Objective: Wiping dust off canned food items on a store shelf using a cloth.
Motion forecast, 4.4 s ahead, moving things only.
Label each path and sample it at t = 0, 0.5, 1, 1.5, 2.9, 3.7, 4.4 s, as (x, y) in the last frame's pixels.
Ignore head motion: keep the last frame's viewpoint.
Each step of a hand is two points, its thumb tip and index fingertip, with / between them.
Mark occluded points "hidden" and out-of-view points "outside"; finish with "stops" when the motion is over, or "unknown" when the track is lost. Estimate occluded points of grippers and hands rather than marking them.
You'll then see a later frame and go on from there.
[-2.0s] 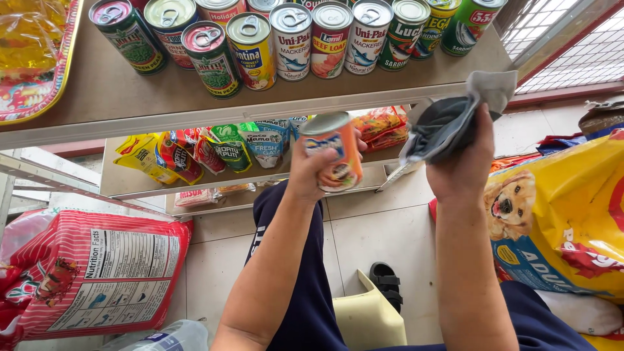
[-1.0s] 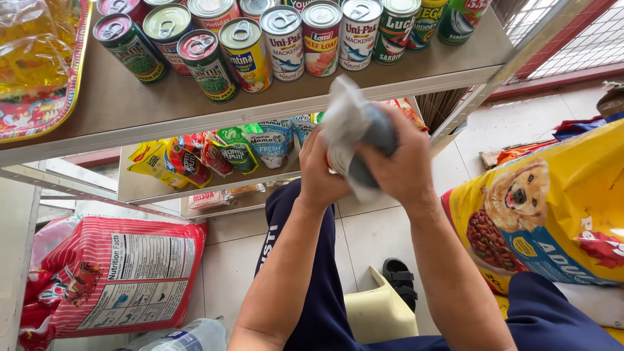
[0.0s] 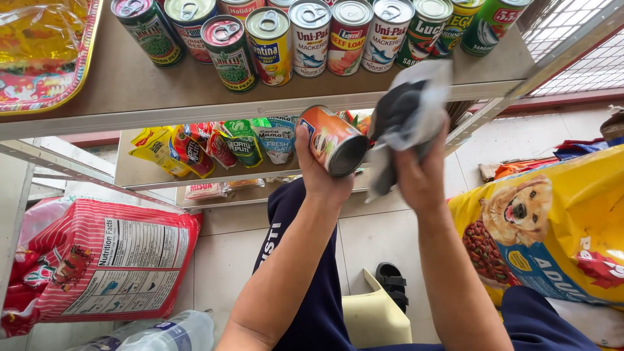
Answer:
grey and white cloth: (408, 119) (370, 150) (376, 145) (425, 117) (461, 113) (434, 122) (445, 124)
orange Argentina meat can: (332, 140) (339, 141) (344, 144) (342, 144) (346, 145) (373, 155) (172, 84)
left hand: (296, 129)/(326, 118) (315, 127)/(356, 126) (326, 126)/(363, 127) (312, 122)/(348, 130) (374, 174)/(348, 125) (391, 168)/(373, 127) (198, 98)/(148, 47)
right hand: (392, 145)/(420, 104) (346, 159)/(388, 119) (363, 146)/(396, 115) (409, 140)/(453, 106) (482, 115)/(474, 95) (421, 123)/(441, 107) (454, 112)/(448, 102)

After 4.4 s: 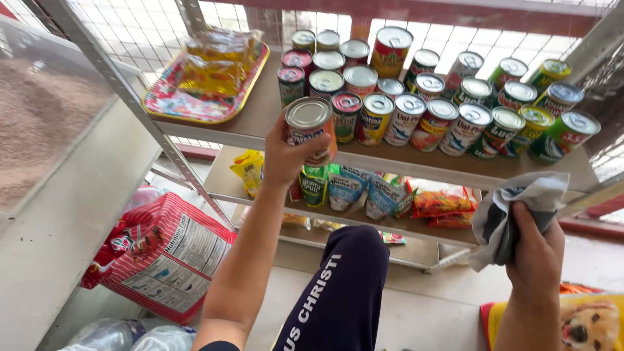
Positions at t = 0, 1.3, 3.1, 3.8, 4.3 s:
grey and white cloth: (514, 216) (485, 223) hidden (477, 163) (449, 182)
orange Argentina meat can: (311, 131) (315, 110) hidden (313, 111) (313, 111)
red Mega sardines can: hidden hidden outside (454, 146) (433, 164)
left hand: (329, 143)/(308, 105) (326, 135)/(307, 98) (393, 55)/outside (437, 161)/(439, 131) (414, 180)/(427, 156)
right hand: (525, 209)/(520, 199) (490, 213)/(486, 207) unknown

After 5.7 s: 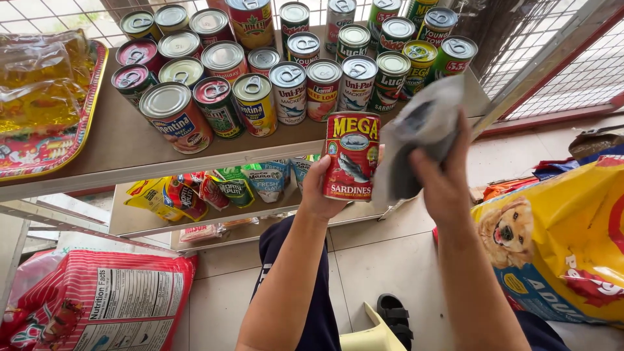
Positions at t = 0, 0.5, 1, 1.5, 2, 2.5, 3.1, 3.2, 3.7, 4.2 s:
grey and white cloth: (421, 137) (350, 183) (390, 150) (391, 152) (366, 176) (424, 150) (378, 173) (401, 162) (394, 171) (441, 160)
red Mega sardines can: (351, 156) (351, 142) (355, 174) (347, 168) (344, 161) (366, 182) (350, 167) (358, 178) (360, 174) (363, 173)
left hand: (326, 156)/(347, 141) (326, 167)/(353, 149) (330, 158)/(357, 154) (321, 154)/(350, 148) (330, 160)/(354, 155) (348, 166)/(368, 160) (339, 162)/(359, 148) (346, 168)/(358, 138) (342, 158)/(364, 158) (334, 157)/(359, 153)
right hand: (406, 157)/(438, 110) (370, 189)/(364, 166) (391, 161)/(393, 134) (393, 174)/(412, 132) (344, 210)/(391, 132) (419, 145)/(440, 131) (349, 201)/(403, 124) (376, 168)/(416, 129) (370, 183)/(410, 129) (435, 150)/(437, 132)

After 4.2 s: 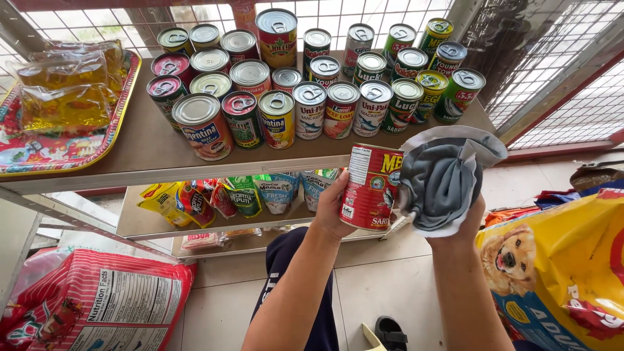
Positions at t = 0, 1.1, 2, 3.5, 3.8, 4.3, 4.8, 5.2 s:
grey and white cloth: (447, 178) (381, 194) (415, 182) (379, 191) (402, 190) (382, 196) (423, 172) (391, 183)
red Mega sardines can: (371, 187) (348, 204) (369, 198) (353, 183) (364, 199) (350, 214) (363, 186) (357, 209)
left hand: (343, 171)/(368, 168) (352, 175)/(367, 181) (356, 181)/(372, 183) (346, 171)/(369, 172) (359, 188)/(378, 168) (343, 177)/(367, 180) (338, 165)/(367, 165) (354, 186)/(370, 189)
right hand: (441, 169)/(444, 152) (359, 210)/(410, 148) (399, 182)/(427, 156) (359, 214)/(405, 148) (382, 202)/(422, 154) (367, 210)/(400, 151) (438, 177)/(433, 162) (378, 196)/(411, 148)

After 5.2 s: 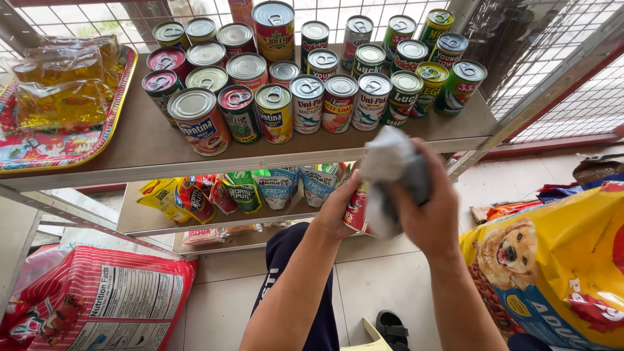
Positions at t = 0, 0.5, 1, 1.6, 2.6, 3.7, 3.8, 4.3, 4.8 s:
grey and white cloth: (394, 177) (403, 180) (458, 171) (413, 180) (432, 178) (395, 192) (419, 185) (428, 177) (403, 195)
red Mega sardines can: (359, 205) (364, 199) (369, 186) (373, 192) (355, 172) (363, 202) (376, 208) (300, 182) (128, 126)
left hand: (356, 182)/(372, 184) (360, 184)/(374, 160) (343, 169)/(381, 165) (354, 175)/(371, 175) (328, 157)/(365, 157) (368, 200)/(381, 178) (374, 216)/(389, 179) (299, 207)/(300, 156) (142, 131)/(106, 90)
right hand: (381, 191)/(415, 142) (387, 199)/(421, 140) (484, 154)/(469, 161) (391, 184)/(424, 145) (462, 175)/(448, 163) (372, 204)/(413, 151) (409, 182)/(425, 157) (434, 152)/(431, 154) (410, 176)/(401, 171)

